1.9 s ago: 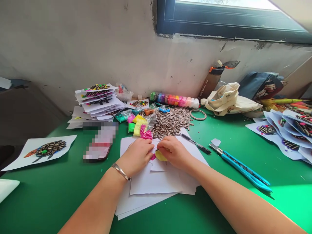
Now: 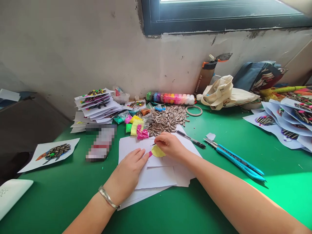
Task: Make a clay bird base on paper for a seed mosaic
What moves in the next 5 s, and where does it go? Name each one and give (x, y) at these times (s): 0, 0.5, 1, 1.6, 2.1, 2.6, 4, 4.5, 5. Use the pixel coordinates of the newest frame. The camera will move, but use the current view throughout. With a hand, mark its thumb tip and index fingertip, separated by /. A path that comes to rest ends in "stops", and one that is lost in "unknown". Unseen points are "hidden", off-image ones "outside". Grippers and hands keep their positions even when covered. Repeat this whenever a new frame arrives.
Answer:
small paper card with yellow and pink clay bird: (159, 154) (159, 154) (159, 154) (156, 159) (153, 162) (154, 161) (156, 160) (156, 160) (157, 156)
left hand: (134, 165)/(150, 154) (135, 163)/(151, 155) (135, 158)/(149, 150) (146, 150)/(151, 145) (147, 151)/(152, 146) (148, 151)/(152, 147) (148, 151)/(152, 145) stops
right hand: (159, 142)/(154, 145) (159, 141)/(155, 145) (159, 141)/(155, 145) (154, 149)/(152, 156) (152, 154)/(147, 159) (152, 153)/(148, 158) (153, 152)/(151, 157) (152, 152)/(151, 156) (156, 144)/(153, 149)

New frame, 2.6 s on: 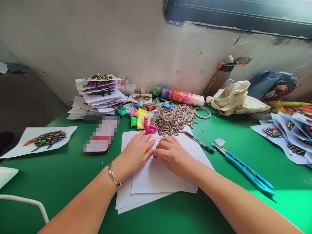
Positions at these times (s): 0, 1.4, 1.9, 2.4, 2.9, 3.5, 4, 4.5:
small paper card with yellow and pink clay bird: (160, 161) (162, 160) (162, 160) (164, 156) (164, 155) (164, 155) (165, 157) (161, 159)
right hand: (159, 152)/(154, 157) (160, 151)/(157, 156) (159, 151)/(157, 155) (164, 143)/(160, 148) (165, 142)/(161, 146) (165, 142)/(160, 145) (165, 147)/(161, 151) (164, 154)/(158, 159)

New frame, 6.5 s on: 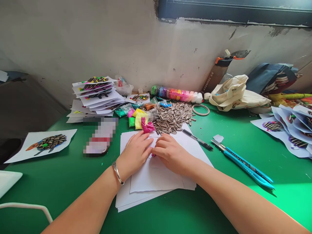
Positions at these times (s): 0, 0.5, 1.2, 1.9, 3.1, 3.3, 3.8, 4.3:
small paper card with yellow and pink clay bird: (159, 160) (159, 160) (159, 160) (158, 160) (159, 160) (159, 160) (161, 156) (163, 155)
right hand: (157, 150)/(154, 156) (156, 150)/(154, 155) (156, 150)/(153, 155) (154, 149)/(152, 156) (153, 151)/(150, 157) (153, 151)/(150, 157) (159, 144)/(154, 151) (161, 141)/(156, 145)

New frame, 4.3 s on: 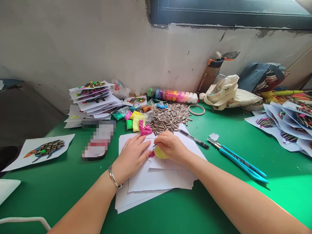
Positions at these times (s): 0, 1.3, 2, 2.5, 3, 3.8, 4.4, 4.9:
small paper card with yellow and pink clay bird: (160, 155) (166, 154) (167, 157) (168, 156) (164, 156) stops
small dark sunflower seed: (155, 146) (170, 146) (172, 141) (172, 141) (171, 145) (167, 145) stops
left hand: (150, 151)/(152, 144) (155, 156)/(155, 160) (175, 166)/(172, 149) (173, 163)/(169, 144) (165, 163)/(160, 144) stops
right hand: (158, 142)/(154, 146) (175, 145)/(171, 145) (176, 140)/(172, 140) (175, 140)/(172, 140) (176, 143)/(171, 146) (173, 145)/(167, 147) stops

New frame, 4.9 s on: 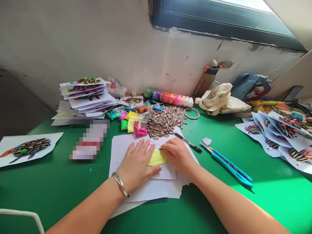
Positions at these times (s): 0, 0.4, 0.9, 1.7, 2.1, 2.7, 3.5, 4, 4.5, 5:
small paper card with yellow and pink clay bird: (157, 159) (155, 159) (157, 159) (155, 159) (152, 160) (150, 160) (149, 160) (148, 160) (148, 159) (153, 159)
small dark sunflower seed: (160, 149) (164, 146) (170, 142) (168, 144) hidden hidden hidden hidden hidden hidden
left hand: (159, 166)/(155, 147) (153, 159)/(155, 147) (152, 157)/(155, 147) (139, 148)/(147, 146) (137, 151)/(147, 148) (139, 152)/(147, 150) (138, 154)/(147, 152) stops
right hand: (166, 148)/(161, 151) (165, 159)/(157, 162) (175, 142)/(170, 143) (174, 143)/(169, 144) (156, 171)/(151, 158) (148, 182)/(142, 161) (144, 185)/(138, 163) (146, 169)/(142, 156) (143, 181)/(138, 161) (158, 170)/(152, 148)

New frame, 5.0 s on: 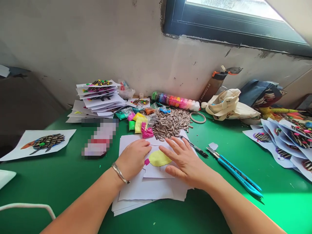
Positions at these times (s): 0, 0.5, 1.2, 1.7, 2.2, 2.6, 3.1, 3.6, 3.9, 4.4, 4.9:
left hand: (143, 154)/(153, 151) (145, 152)/(153, 150) (145, 152)/(152, 151) (145, 151)/(152, 152) (146, 150)/(152, 152) stops
right hand: (164, 170)/(158, 149) (166, 172)/(160, 152) (162, 170)/(158, 152) (162, 169)/(159, 153) (167, 164)/(162, 151) (174, 174)/(166, 160) (171, 171)/(164, 159) (173, 164)/(168, 153) (175, 160)/(171, 154) (180, 143)/(176, 146) (180, 142)/(180, 146)

